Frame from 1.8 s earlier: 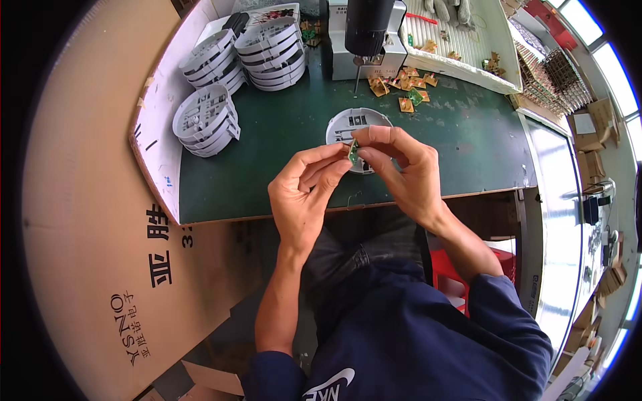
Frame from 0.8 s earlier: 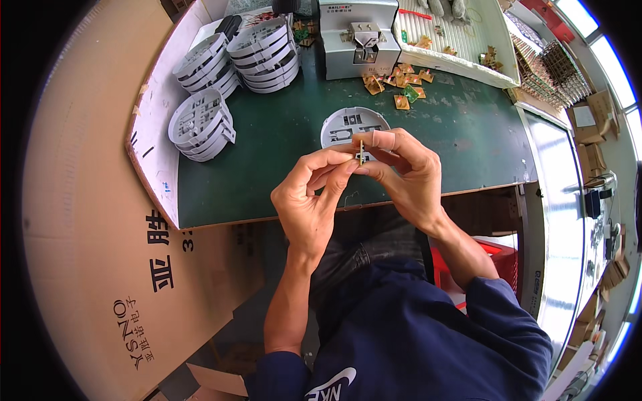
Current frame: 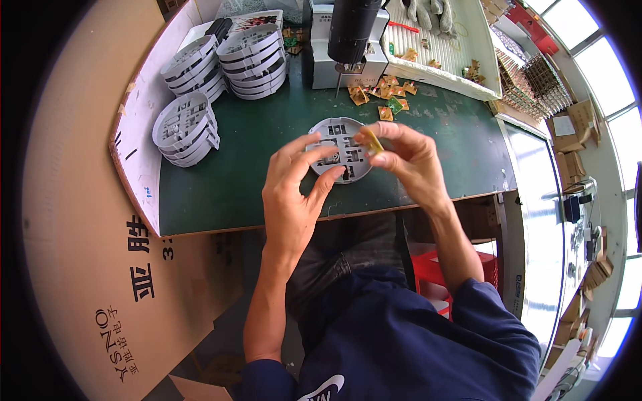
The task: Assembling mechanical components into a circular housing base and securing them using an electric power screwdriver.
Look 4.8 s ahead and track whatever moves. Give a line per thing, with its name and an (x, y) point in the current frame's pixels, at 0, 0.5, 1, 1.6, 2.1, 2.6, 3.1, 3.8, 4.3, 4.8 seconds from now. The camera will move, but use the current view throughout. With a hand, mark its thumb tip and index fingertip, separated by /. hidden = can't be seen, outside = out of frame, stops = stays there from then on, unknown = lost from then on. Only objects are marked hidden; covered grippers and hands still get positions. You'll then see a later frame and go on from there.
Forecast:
black electric screwdriver: (351, 32) (351, 32) (351, 32) (351, 32) (342, 15) (370, 19) (369, 51) (360, 59) (352, 44) (366, 32)
small green and tan circuit board: (372, 140) (340, 125) stops
left hand: (340, 172)/(329, 146) (368, 179)/(320, 123) (366, 177)/(327, 129) (362, 174)/(324, 131) (359, 179)/(323, 131) (363, 178)/(326, 128) (363, 178)/(322, 130) (358, 179)/(326, 129) (357, 175)/(325, 128) (211, 115)/(172, 84)
right hand: (368, 162)/(362, 131) (347, 135)/(339, 115) (348, 130)/(336, 112) (354, 133)/(344, 124) outside outside (338, 26)/(333, 5) (327, 44)/(331, 39) (317, 37)/(321, 36) (350, 63)/(340, 39)

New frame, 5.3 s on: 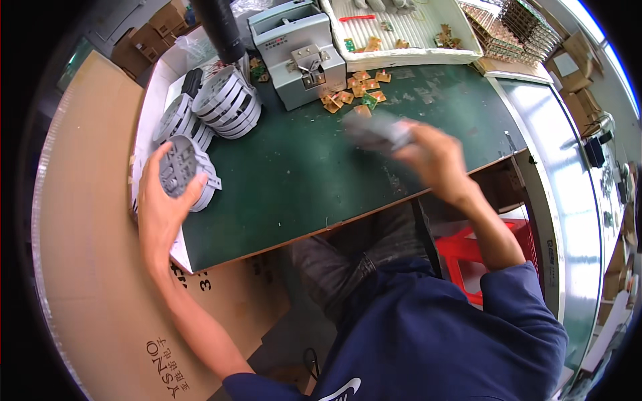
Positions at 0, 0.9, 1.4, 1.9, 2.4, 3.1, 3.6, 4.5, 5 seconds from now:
round gray plastic housing: (377, 131) (540, 240) stops
round gray plastic housing: (179, 166) (311, 164) (274, 175) (269, 179) (320, 166) (314, 160) (314, 160) (321, 167) (323, 163)
small green and tan circuit board: hidden hidden (384, 108) (373, 131) (370, 134) (365, 165) (362, 168) (304, 146) (306, 146)
left hand: (200, 178)/(172, 146) (333, 196)/(291, 129) (223, 182)/(281, 143) (216, 183)/(272, 151) (358, 180)/(318, 139) (349, 171)/(349, 163) (346, 175)/(341, 166) (348, 186)/(289, 145) (347, 183)/(298, 148)
right hand: (399, 153)/(397, 124) (368, 122)/(362, 98) (381, 118)/(382, 104) (375, 136)/(361, 116) (371, 145)/(359, 125) (369, 180)/(352, 153) (370, 185)/(347, 160) (315, 149)/(299, 135) (323, 146)/(314, 138)

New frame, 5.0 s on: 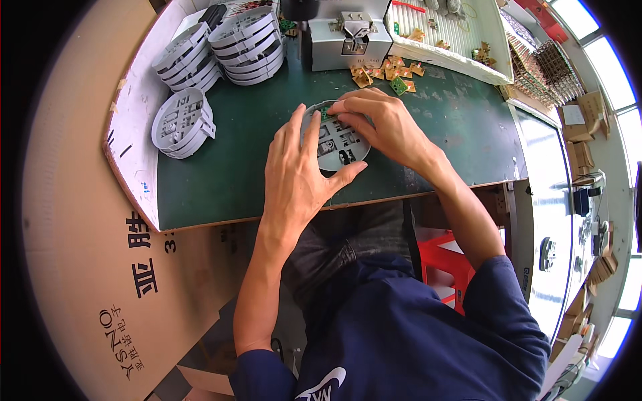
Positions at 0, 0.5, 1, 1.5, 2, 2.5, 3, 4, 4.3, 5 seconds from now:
black electric screwdriver: (299, 10) (299, 10) outside (361, 0) (346, 19) (332, 26) (325, 22) outside stops
round gray plastic housing: (337, 136) (333, 138) (340, 135) (339, 135) (340, 134) (340, 134) (338, 132) (376, 141) (539, 155) (556, 212)
round gray plastic housing: (181, 119) (181, 119) (181, 119) (181, 119) (181, 119) (181, 119) (181, 119) (193, 100) (320, 128) (325, 126)
small green and tan circuit board: (324, 113) (325, 113) (325, 113) (325, 113) (325, 113) (325, 113) (325, 113) (356, 123) hidden hidden
left hand: (357, 163)/(314, 114) (354, 166)/(308, 118) (361, 166)/(314, 116) (359, 168)/(312, 117) (357, 165)/(315, 113) (359, 168)/(314, 115) (358, 165)/(314, 113) (212, 127)/(184, 85) (332, 158)/(306, 106) (324, 151)/(316, 97)
right hand: (342, 119)/(334, 108) outside outside outside (305, 3)/outside (290, 20)/(298, 8) (280, 27)/(296, 15) (385, 167)/(377, 135) (555, 164)/(550, 158) (402, 97)/(401, 78)

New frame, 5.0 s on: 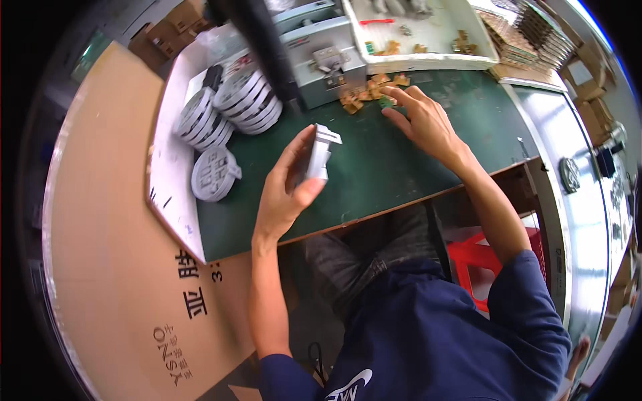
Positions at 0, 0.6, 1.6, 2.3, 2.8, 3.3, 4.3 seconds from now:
round gray plastic housing: (316, 160) (252, 206) (319, 166) (319, 166) (319, 166) (328, 169) (326, 166)
small green and tan circuit board: (387, 102) (395, 104) (365, 154) (358, 167) (360, 152) (319, 148) (322, 146)
left hand: (322, 180)/(313, 134) (214, 206)/(273, 154) (353, 169)/(343, 151) (351, 176)/(348, 152) (342, 175)/(333, 159) (365, 180)/(300, 147) (362, 180)/(313, 151)
right hand: (393, 110)/(388, 93) (387, 112)/(389, 96) (366, 169)/(355, 143) (363, 171)/(343, 161) (363, 166)/(349, 147) (332, 150)/(315, 137) (325, 119)/(314, 98)

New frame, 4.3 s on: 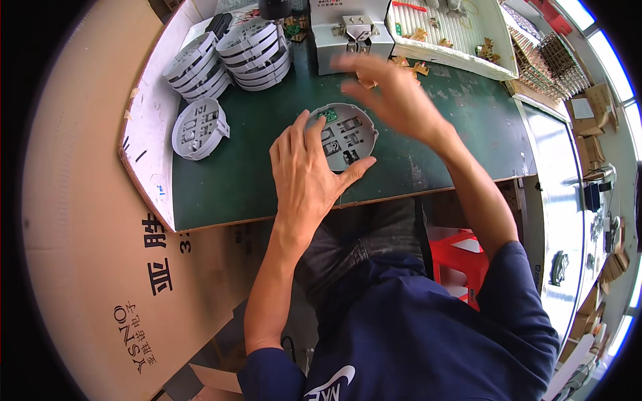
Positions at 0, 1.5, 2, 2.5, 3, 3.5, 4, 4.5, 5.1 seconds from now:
black electric screwdriver: (275, 10) (357, 21) (340, 29) (320, 31) (336, 10) outside stops
round gray plastic housing: (341, 137) (350, 133) (353, 134) (356, 136) (359, 138) (343, 143) (541, 129) (556, 170) (568, 251)
round gray plastic housing: (198, 126) (198, 126) (198, 126) (198, 126) (198, 126) (204, 120) (303, 128) (342, 131) (292, 140)
small green and tan circuit board: hidden hidden hidden hidden hidden (417, 84) (417, 84) (417, 84) (432, 80)
right hand: (344, 87)/(338, 62) outside/(333, 4) (302, 13)/(315, 6) (279, 30)/(291, 15) (291, 11)/(304, 6) (360, 184)/(340, 140) (557, 144)/(550, 134) (544, 145)/(548, 135) (422, 82)/(431, 73)

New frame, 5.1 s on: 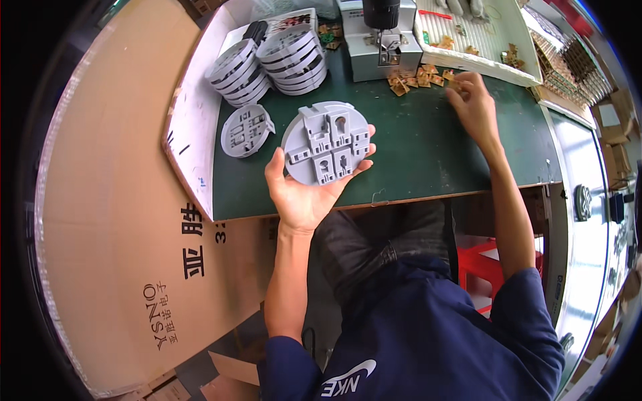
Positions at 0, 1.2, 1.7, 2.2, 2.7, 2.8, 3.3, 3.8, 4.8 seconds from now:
round gray plastic housing: (326, 143) (267, 257) outside hidden hidden hidden hidden hidden hidden
round gray plastic housing: (247, 130) (247, 130) (247, 130) (247, 130) (268, 131) (272, 127) (304, 136) (372, 130) (376, 127)
small green and tan circuit board: (454, 87) (439, 129) (433, 130) (433, 131) (435, 129) (434, 128) (434, 131) (440, 119) (421, 134)
left hand: (266, 143)/(337, 111) (231, 274)/(271, 227) outside/(235, 386) (265, 180)/(226, 139) (292, 150)/(256, 112) (287, 139)/(266, 110) (245, 129)/(309, 101) (394, 149)/(365, 112) (405, 149)/(401, 135)
right hand: (447, 89)/(456, 80) (447, 128)/(442, 108) (446, 125)/(440, 108) (442, 136)/(437, 118) (439, 140)/(435, 121) (437, 140)/(434, 121) (434, 143)/(430, 124) (434, 131)/(426, 112) (418, 150)/(409, 126)

